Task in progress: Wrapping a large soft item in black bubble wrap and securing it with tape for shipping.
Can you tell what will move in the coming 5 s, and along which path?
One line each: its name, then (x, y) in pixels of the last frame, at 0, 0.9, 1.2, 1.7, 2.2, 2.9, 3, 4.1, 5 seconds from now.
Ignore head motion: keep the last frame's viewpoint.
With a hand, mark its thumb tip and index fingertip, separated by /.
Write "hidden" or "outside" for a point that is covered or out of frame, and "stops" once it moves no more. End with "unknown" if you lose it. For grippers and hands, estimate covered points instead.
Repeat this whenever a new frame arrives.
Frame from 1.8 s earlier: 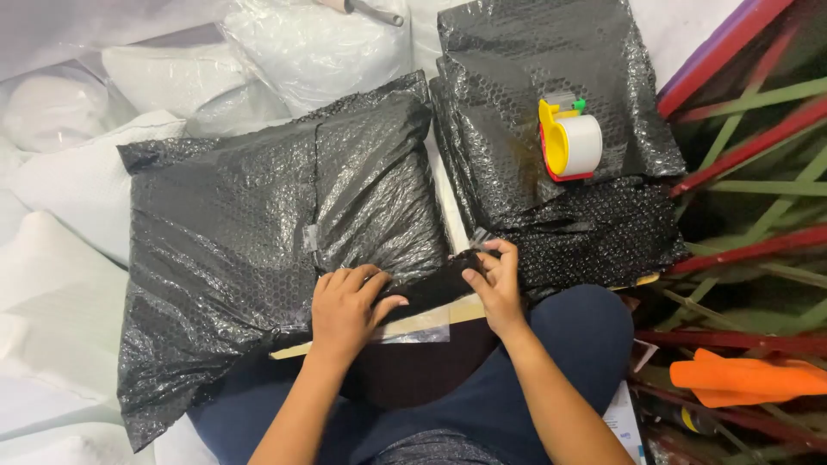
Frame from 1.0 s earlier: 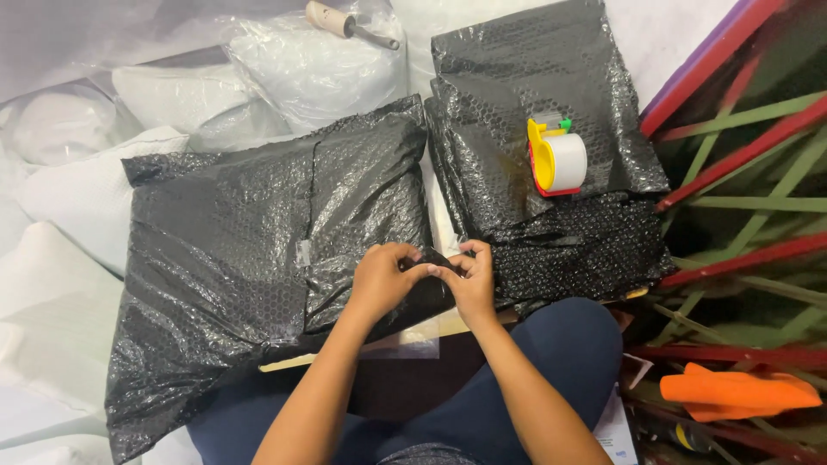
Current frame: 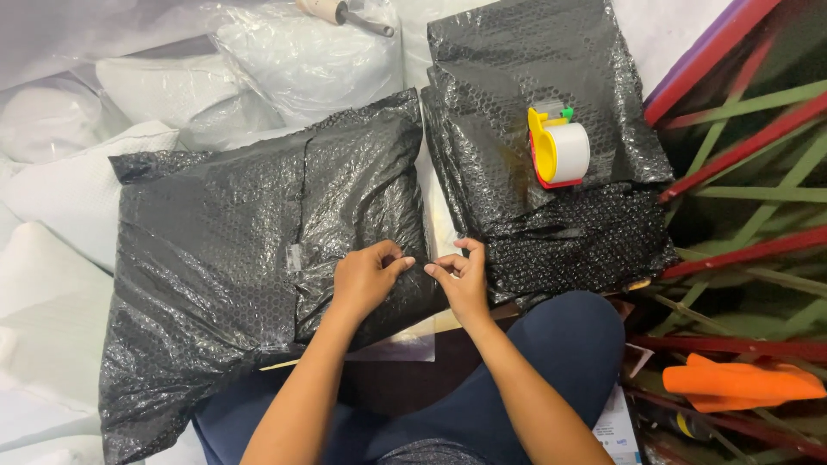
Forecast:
small piece of clear tape: (459, 240) (458, 243) (456, 242) (457, 243) (457, 240) (451, 233) (448, 228) (425, 246) (418, 252)
left hand: (405, 263)/(397, 263) (415, 278)/(392, 274) (414, 286)/(413, 250) (417, 293)/(414, 255) (417, 294)/(409, 251) (413, 295)/(409, 252) (412, 295)/(407, 251) (409, 294)/(403, 247) (407, 292)/(401, 247)
right hand: (427, 268)/(456, 244) (429, 263)/(457, 243) (421, 257)/(449, 238) (425, 257)/(451, 239) (424, 253)/(451, 235) (423, 247)/(451, 227) (419, 245)/(448, 222) (432, 248)/(429, 244) (421, 249)/(421, 246)

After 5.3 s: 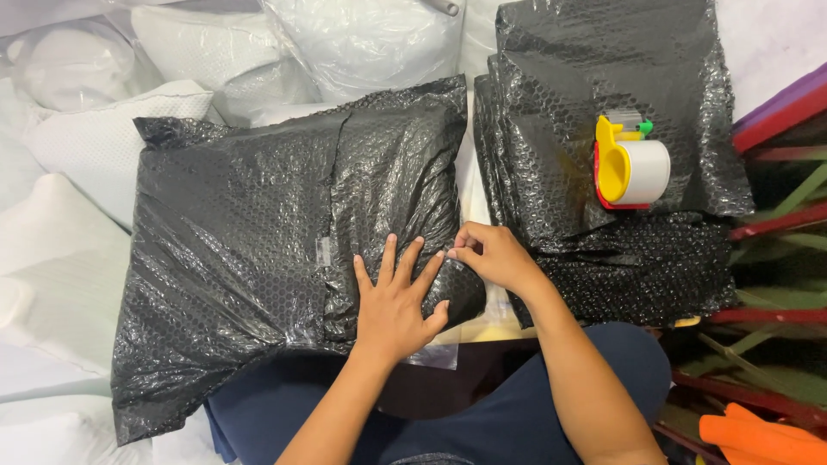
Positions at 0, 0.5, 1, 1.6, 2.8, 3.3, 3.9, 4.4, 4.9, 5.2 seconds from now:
left hand: (442, 305)/(441, 253) (441, 303)/(445, 252) (442, 304)/(443, 255) (445, 309)/(442, 259) (447, 310)/(444, 259) (448, 311)/(445, 260) (449, 309)/(446, 260) (448, 310)/(446, 259) (453, 301)/(449, 244) (442, 288)/(439, 225)
right hand: (459, 256)/(460, 253) (455, 256)/(460, 252) (453, 257)/(464, 245) (459, 261)/(467, 247) (457, 285)/(460, 262) (456, 287)/(465, 271) (458, 285)/(463, 268) (458, 267)/(451, 246) (459, 292)/(467, 245) (456, 295)/(452, 249)

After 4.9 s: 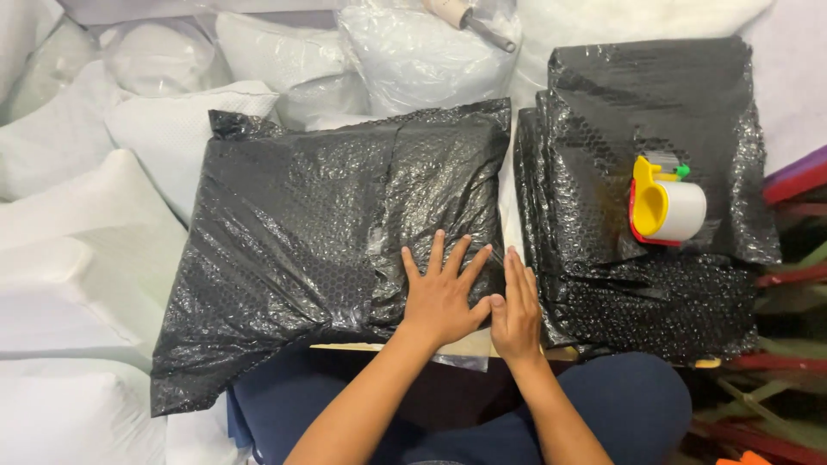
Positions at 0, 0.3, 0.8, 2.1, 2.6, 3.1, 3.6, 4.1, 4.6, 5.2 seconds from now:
black bubble-wrapped package: (342, 235) (343, 234) (359, 229) (358, 221) (360, 217) (365, 216) (361, 220) (374, 220) stops
left hand: (487, 303)/(486, 251) (476, 291)/(478, 233) (195, 296)/(183, 260) (209, 406)/(215, 393) (197, 365)/(210, 361) (198, 358)/(222, 363) (214, 357)/(242, 359) (229, 359)/(254, 352) (213, 350)/(228, 364) (228, 337)/(239, 349)
right hand: (493, 295)/(503, 254) (490, 298)/(488, 256) (444, 314)/(455, 268) (311, 374)/(285, 370) (284, 355)/(282, 349) (276, 352)/(294, 343) (284, 386)/(288, 346) (326, 374)/(328, 330) (334, 339)/(338, 331) (331, 332)/(336, 324)

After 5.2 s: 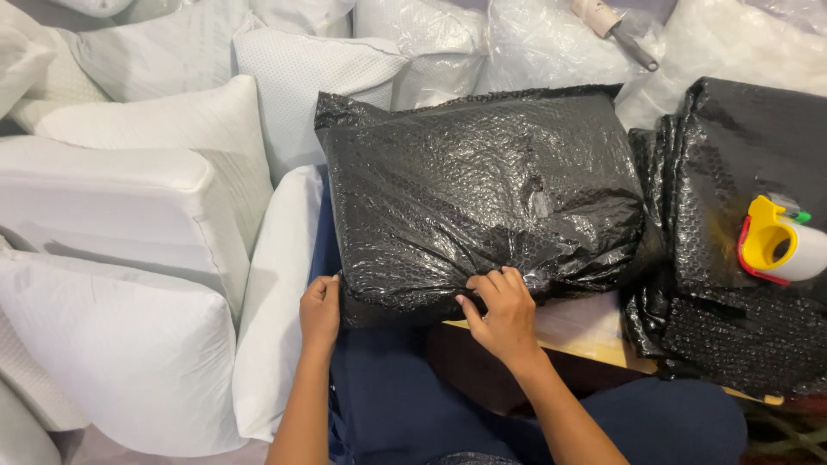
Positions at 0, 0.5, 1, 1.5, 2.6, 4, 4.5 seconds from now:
black bubble-wrapped package: (481, 204) (469, 219) (467, 210) stops
yellow and red tape dispenser: (780, 243) (780, 243) (798, 264) (793, 262) (523, 364) (496, 377) (494, 382)
left hand: (335, 279)/(345, 293) (315, 294)/(328, 292) unknown
right hand: (458, 296)/(467, 289) (586, 318)/(608, 298) (785, 286)/outside (786, 289)/outside (600, 342)/(604, 309) (537, 334)/(541, 339) (533, 333)/(536, 342)

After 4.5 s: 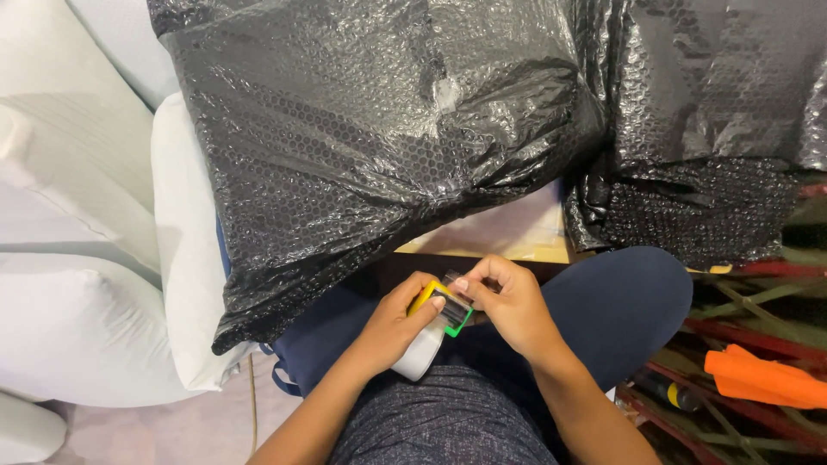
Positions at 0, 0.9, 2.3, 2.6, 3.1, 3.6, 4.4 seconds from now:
yellow and red tape dispenser: (429, 328) (423, 330) (445, 304) (443, 275) (550, 247) (681, 158) (769, 126)
small piece of clear tape: hidden hidden (454, 264) (524, 278) hidden hidden hidden
left hand: (442, 303)/(444, 295) (437, 307)/(440, 295) (464, 327)/(463, 286) (457, 264)/(467, 234) (546, 207)/(596, 228) (679, 142)/(656, 147) (432, 282)/(435, 258)
right hand: (455, 282)/(460, 291) (446, 295)/(450, 297) (455, 267)/(458, 271) (545, 290)/(519, 272) (675, 316)/(631, 275) outside/(801, 188) outside

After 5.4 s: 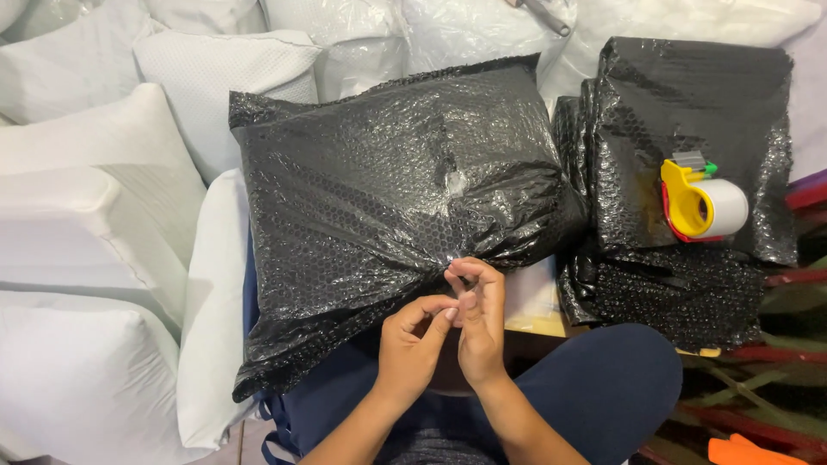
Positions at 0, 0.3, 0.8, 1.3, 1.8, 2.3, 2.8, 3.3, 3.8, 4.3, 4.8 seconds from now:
black bubble-wrapped package: (398, 191) (398, 191) (398, 191) (398, 191) (398, 191) (397, 186) (393, 185) (403, 183) (407, 172) (404, 169) (411, 172)
small piece of clear tape: (457, 307) (434, 300) (411, 309) (404, 303) (400, 327) (357, 313) (320, 287) (320, 273) (363, 243) (379, 244) (387, 244)
left hand: (452, 316)/(457, 307) (421, 302)/(428, 295) (393, 298)/(392, 301) (360, 295)/(372, 269) (384, 326)/(391, 316) (244, 390)/(214, 357) (249, 322)/(250, 320) (240, 294)/(258, 296) (255, 279)/(272, 273) (228, 273)/(242, 262) (248, 269)/(261, 274)
right hand: (468, 296)/(460, 266) (439, 307)/(430, 271) (469, 291)/(419, 299) (419, 307)/(417, 310) (407, 330)/(406, 330) (366, 334)/(356, 311) (333, 313)/(315, 284) (331, 305)/(318, 272) (363, 281)/(364, 238) (388, 284)/(384, 240) (392, 278)/(390, 240)

